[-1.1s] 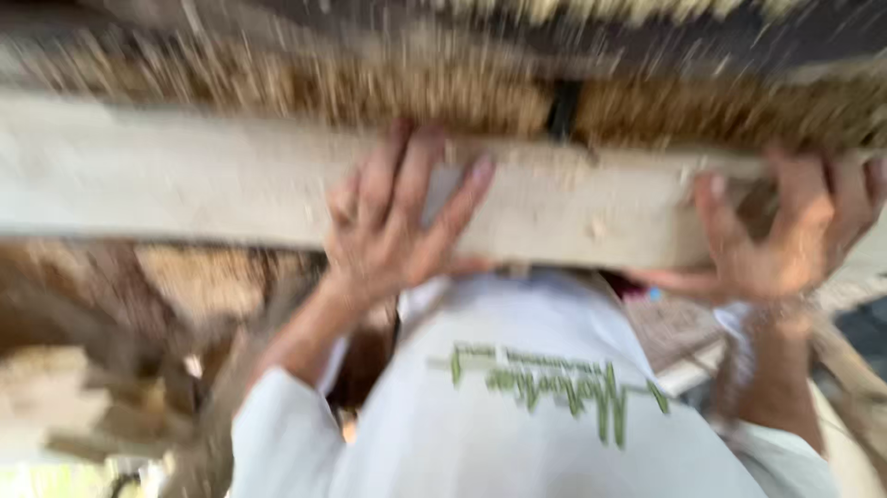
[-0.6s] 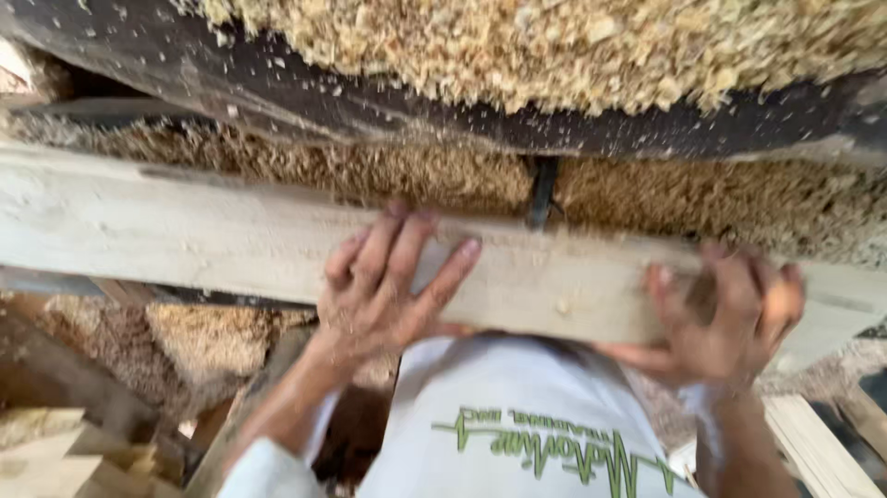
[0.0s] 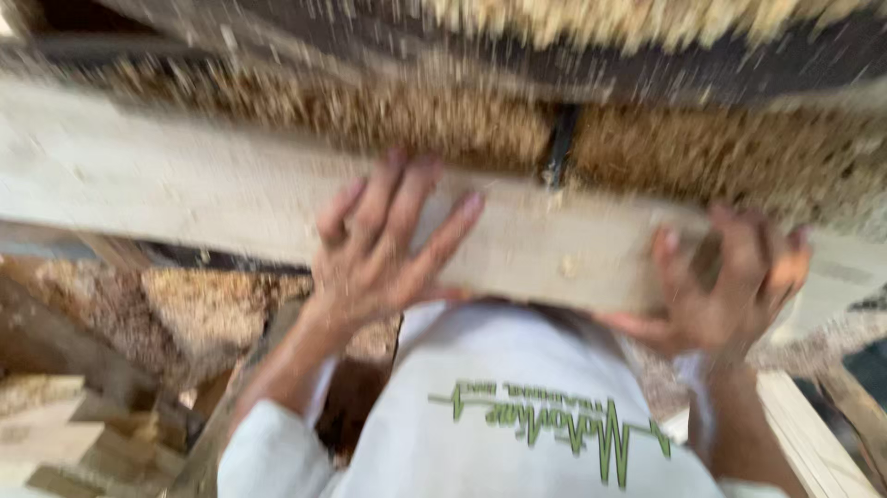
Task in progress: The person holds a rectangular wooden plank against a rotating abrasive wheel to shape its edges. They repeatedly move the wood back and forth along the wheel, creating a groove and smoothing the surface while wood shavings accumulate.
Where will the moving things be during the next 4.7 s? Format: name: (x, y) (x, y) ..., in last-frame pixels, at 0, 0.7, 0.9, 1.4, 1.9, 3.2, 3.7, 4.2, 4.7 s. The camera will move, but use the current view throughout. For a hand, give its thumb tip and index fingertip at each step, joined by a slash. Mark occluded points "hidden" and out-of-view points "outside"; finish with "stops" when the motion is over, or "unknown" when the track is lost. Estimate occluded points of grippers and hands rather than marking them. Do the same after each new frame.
long pale wooden plank: (437, 232) (444, 235) (445, 220) (444, 248) (468, 239) (466, 246) (461, 236) (484, 215) (453, 256)
left hand: (478, 306)/(464, 210) (468, 304)/(448, 219) (468, 282)/(449, 190) (475, 281)/(450, 191) (471, 295)/(449, 198) (489, 302)/(486, 215) (483, 291)/(489, 194) (457, 295)/(464, 213) (491, 288)/(466, 183)
right hand: (596, 305)/(670, 226) (603, 323)/(661, 237) (595, 307)/(647, 223) (595, 271)/(660, 166) (579, 308)/(639, 227) (593, 313)/(644, 230) (578, 303)/(651, 221) (596, 314)/(669, 218) (562, 288)/(624, 219)

